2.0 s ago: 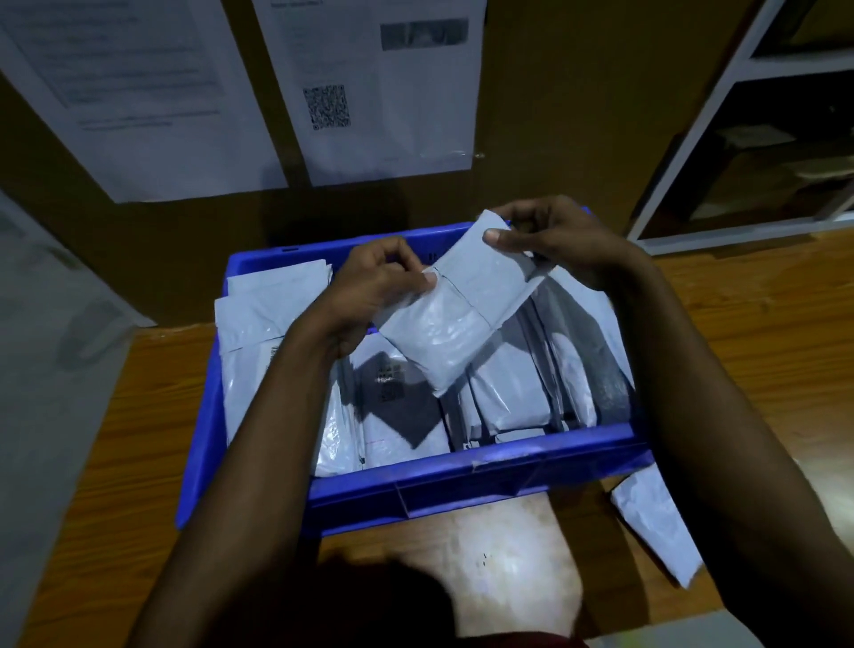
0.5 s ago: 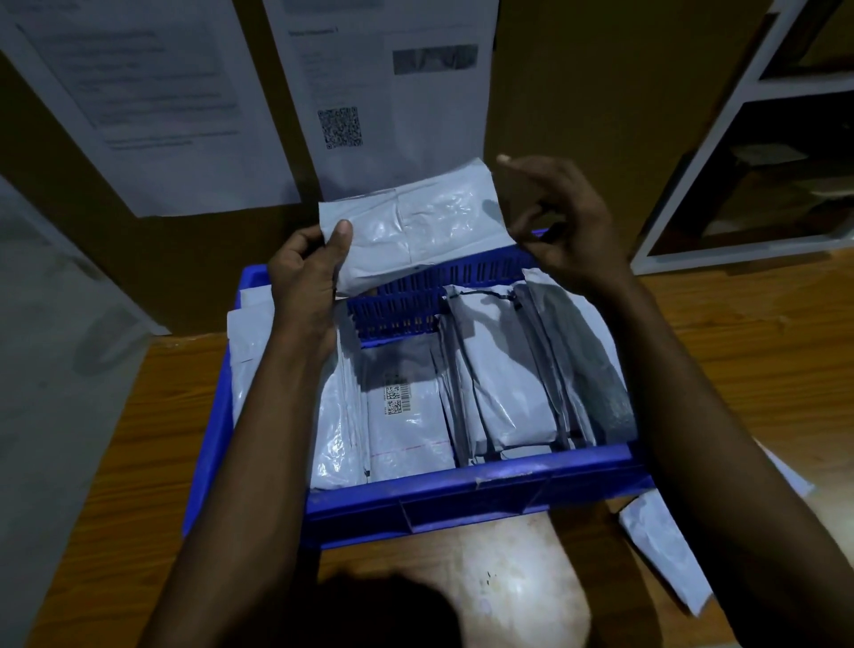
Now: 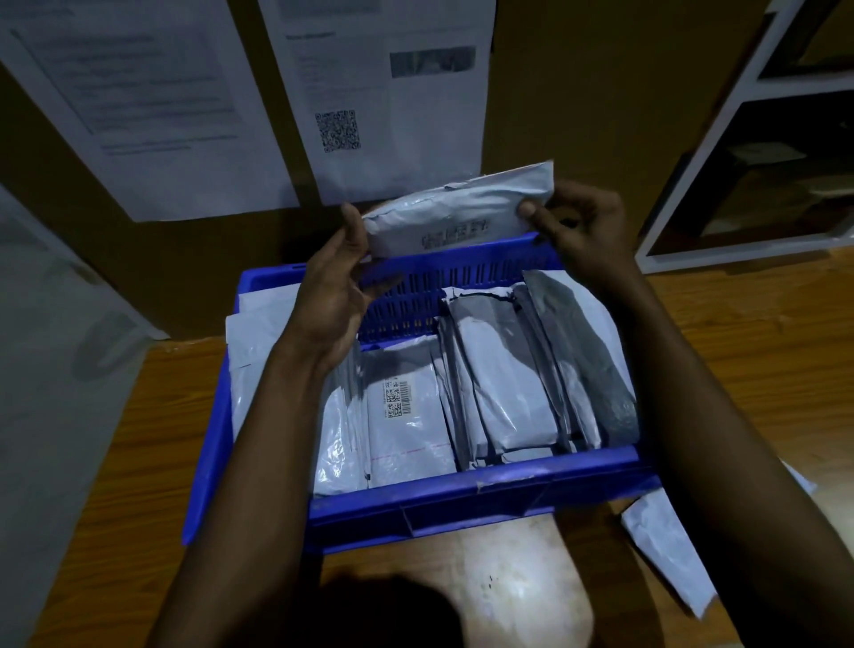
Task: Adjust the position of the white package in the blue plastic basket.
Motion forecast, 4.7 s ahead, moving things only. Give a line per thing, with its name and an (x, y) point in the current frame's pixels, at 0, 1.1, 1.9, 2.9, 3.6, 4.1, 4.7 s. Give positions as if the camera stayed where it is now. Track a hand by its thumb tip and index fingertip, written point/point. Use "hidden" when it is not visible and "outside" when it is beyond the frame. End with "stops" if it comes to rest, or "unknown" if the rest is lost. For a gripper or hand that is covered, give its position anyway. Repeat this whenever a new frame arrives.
small white plastic mailer: (458, 214) (460, 252) (428, 299) (395, 397) (404, 413) stops
left hand: (352, 212)/(387, 216) (437, 297)/(427, 283) (373, 254)/(374, 256) (371, 261)/(369, 254) (421, 295)/(419, 292) (503, 369)/(470, 389) (472, 355)/(457, 356)
right hand: (519, 200)/(518, 191) (479, 242)/(468, 238) (451, 284)/(441, 272) (409, 386)/(410, 325) (496, 308)/(461, 301) (518, 309)/(486, 301) (501, 303)/(474, 294)

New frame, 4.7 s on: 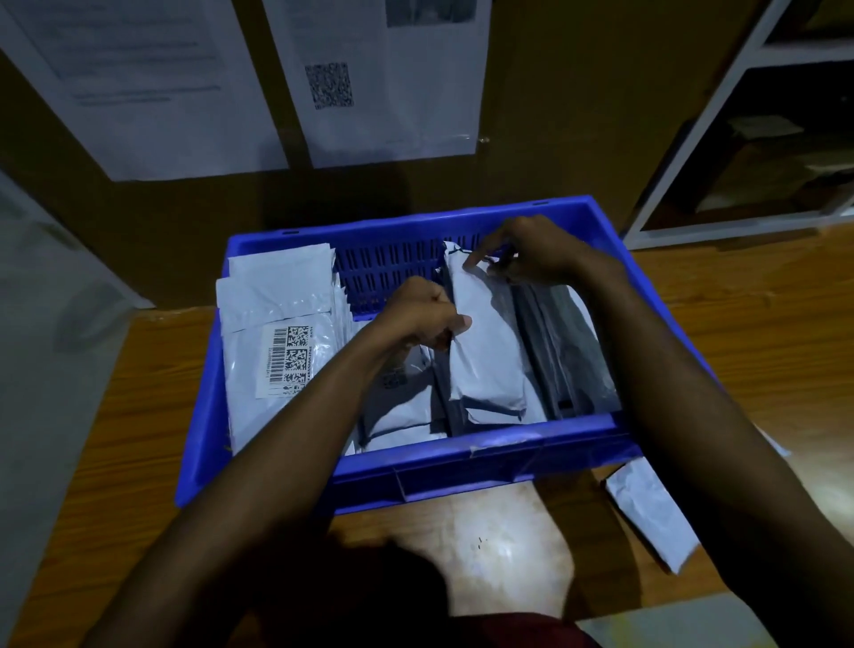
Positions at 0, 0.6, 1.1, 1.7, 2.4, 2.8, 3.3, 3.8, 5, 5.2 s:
long wrinkled white mailer: (486, 331) (465, 288) (431, 225) (446, 204) (463, 176) (469, 223) (423, 260) (410, 345) (396, 365) (404, 363)
left hand: (466, 324)/(451, 325) (427, 275)/(409, 266) (380, 231)/(400, 239) (380, 208)/(378, 201) (415, 250)/(413, 225) (416, 223)/(418, 229) (376, 224)/(360, 216) (376, 238)/(380, 230) (415, 287)/(417, 302) (420, 276)/(421, 284)
right hand: (496, 273)/(469, 263) (474, 216)/(464, 217) (501, 216)/(497, 190) (523, 178)/(522, 148) (504, 176)/(500, 160) (481, 201)/(474, 182) (442, 246)/(432, 242) (414, 322)/(431, 319) (426, 438)/(403, 428) (431, 359)/(415, 362)

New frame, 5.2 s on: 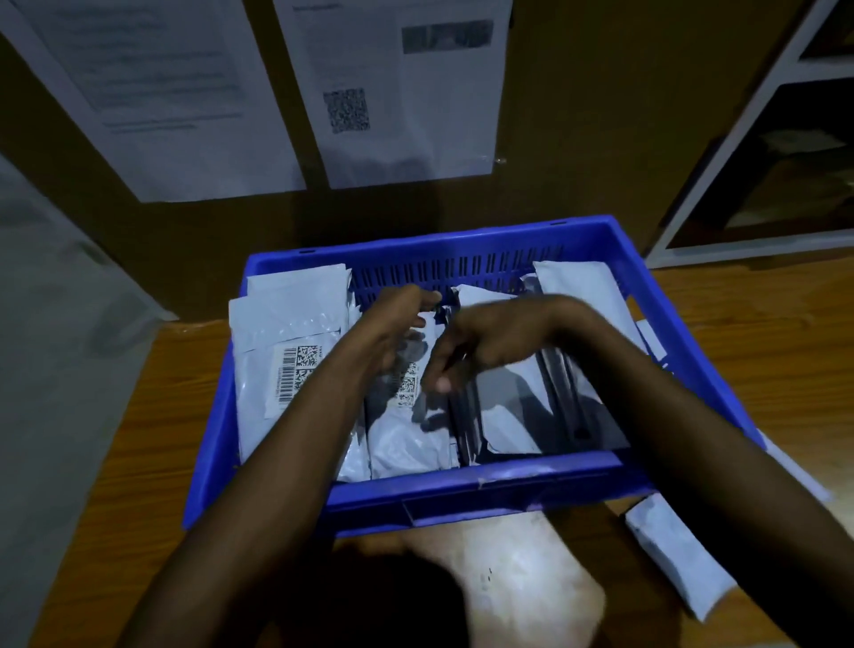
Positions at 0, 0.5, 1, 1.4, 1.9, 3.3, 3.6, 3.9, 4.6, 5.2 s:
flat white mailer with black stripe: (511, 389) (504, 370) (452, 303) (455, 202) (459, 194) (445, 207) (453, 248) (473, 286) (445, 283) (460, 323)
left hand: (434, 297)/(436, 304) (473, 355)/(464, 357) (437, 279)/(427, 271) (375, 204)/(370, 189) (351, 218)/(381, 188) (357, 214)/(355, 206) (365, 214)/(392, 229) (443, 295)/(454, 290) (413, 251)/(418, 261) (398, 237)/(395, 230)
right hand: (443, 384)/(426, 386) (505, 308)/(501, 310) (510, 220)/(509, 221) (544, 180)/(542, 180) (565, 165)/(559, 178) (563, 179)/(568, 200) (559, 182)/(552, 193) (548, 180)/(539, 174) (479, 251)/(466, 236) (478, 278)/(472, 279)

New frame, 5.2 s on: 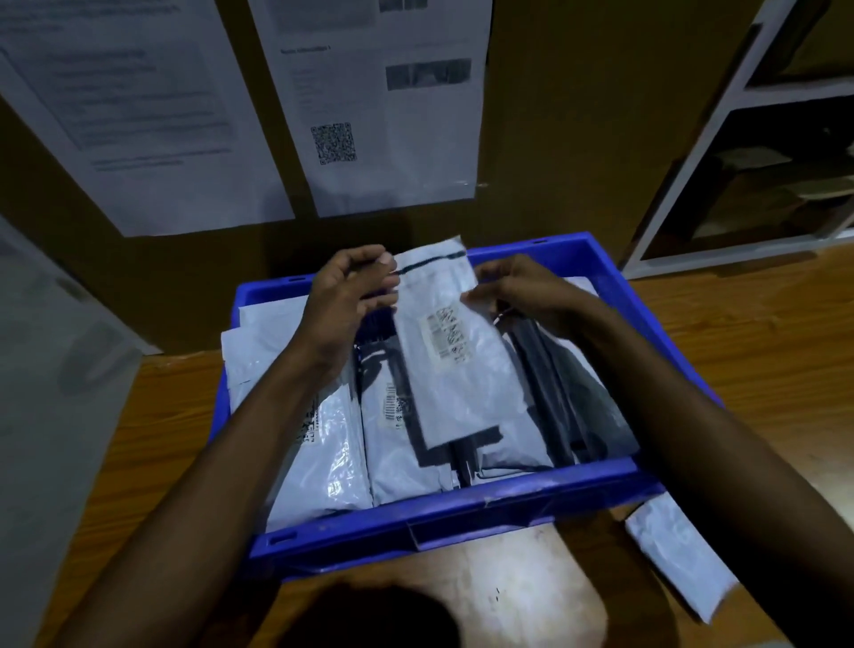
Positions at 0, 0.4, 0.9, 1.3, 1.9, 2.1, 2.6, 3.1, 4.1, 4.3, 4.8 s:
flat white mailer with black stripe: (454, 342) (409, 418) (401, 426) (411, 426) (419, 430) stops
padded white mailer with black stripe: (516, 441) (516, 441) (516, 441) (516, 441) (511, 400) (517, 401) (456, 337) (442, 300) (464, 220) (459, 209) (460, 212)
left hand: (390, 261)/(386, 254) (401, 275)/(404, 277) (437, 304)/(444, 326) (428, 300)/(426, 317) (480, 364)/(470, 364) (488, 372)/(470, 367) (437, 335)/(418, 310) (388, 308)/(383, 276) (333, 276)/(344, 225) (351, 252)/(345, 231) (357, 243)/(354, 251)
right hand: (469, 298)/(462, 298) (440, 362)/(447, 356) (434, 460)/(404, 448) (436, 423)/(413, 419) (504, 360)/(458, 348) (484, 353)/(459, 338) (478, 252)/(473, 244) (502, 228)/(494, 214) (548, 216)/(542, 196) (549, 200)/(543, 209) (546, 191)/(546, 211)

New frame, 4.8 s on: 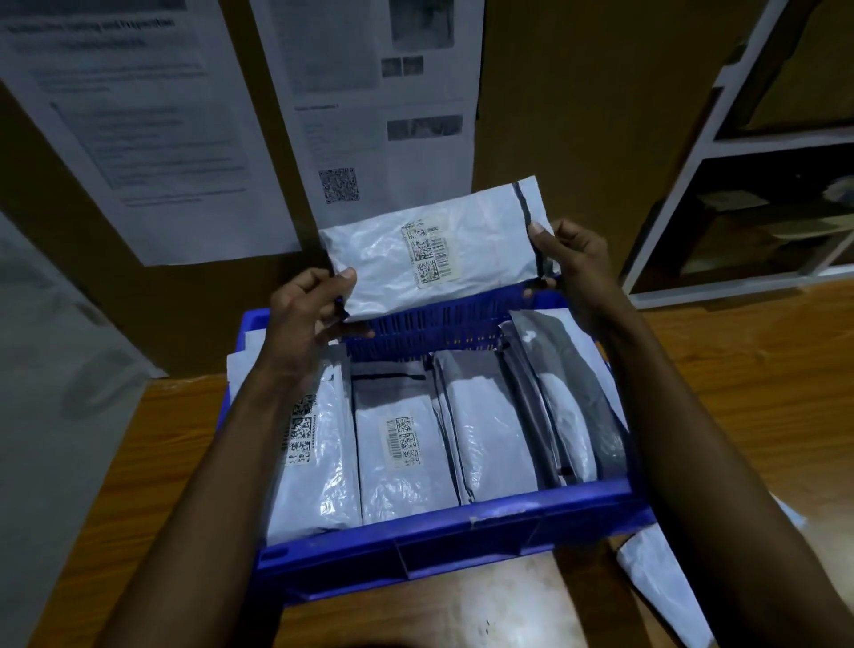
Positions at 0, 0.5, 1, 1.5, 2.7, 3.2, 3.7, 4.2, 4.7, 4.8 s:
padded white mailer with black stripe: (438, 249) (431, 240) (454, 244) (414, 309) (384, 445) (396, 440) stops
white mailer with yellow-marked label: (487, 425) (487, 425) (487, 425) (487, 425) (487, 425) (486, 425) (445, 350) (418, 264) (413, 253) (410, 253)
left hand: (355, 274)/(352, 281) (346, 268)/(341, 254) (404, 299)/(400, 285) (394, 296)/(395, 294) (426, 399)/(420, 383) (448, 389)/(436, 384) (429, 357)/(426, 332) (364, 279)/(357, 261) (345, 272)/(344, 271) (344, 271)/(341, 271)
right hand: (528, 229)/(529, 248) (517, 241)/(514, 236) (494, 256)/(493, 257) (444, 288)/(439, 297) (470, 369)/(440, 378) (470, 389)/(444, 378) (465, 297)/(458, 271) (499, 248)/(502, 246) (495, 252)/(494, 242) (495, 252)/(494, 243)

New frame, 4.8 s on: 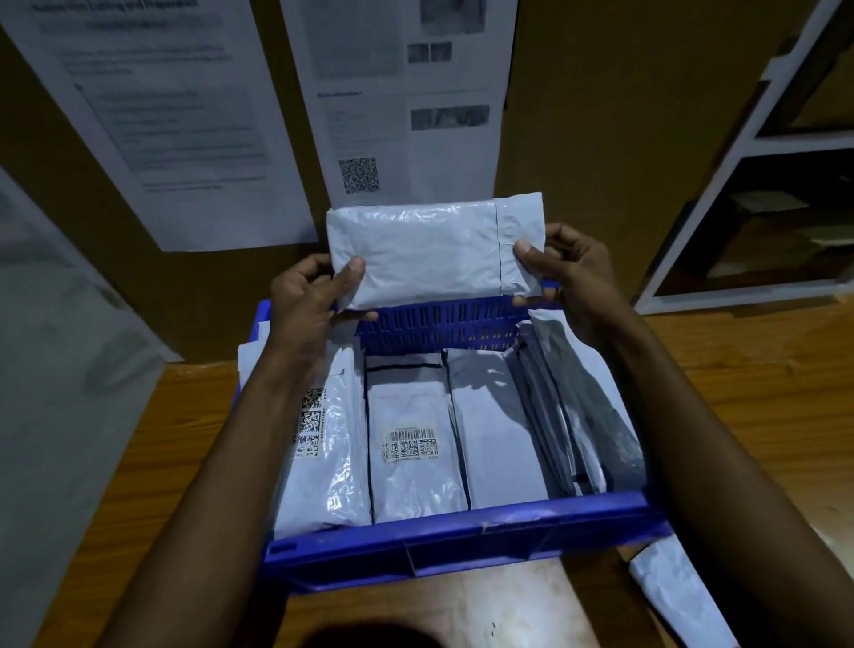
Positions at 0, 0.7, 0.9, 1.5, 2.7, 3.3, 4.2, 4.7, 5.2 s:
white mailer with yellow-marked label: (436, 251) (441, 247) (444, 244) (441, 251) (463, 241) (433, 334) (406, 444) stops
left hand: (363, 264)/(359, 264) (357, 279)/(353, 234) (346, 274)/(352, 236) (343, 251)/(351, 270) (431, 356)/(428, 321) (394, 285)/(375, 275) (415, 405)/(420, 375) (402, 399)/(407, 383) (397, 402)/(405, 384)
right hand: (518, 249)/(518, 240) (527, 241)/(526, 231) (546, 223)/(537, 204) (534, 229)/(538, 266) (507, 254)/(497, 249) (464, 303)/(471, 309) (427, 391)/(451, 415) (426, 335)/(406, 416) (442, 471)/(476, 452)

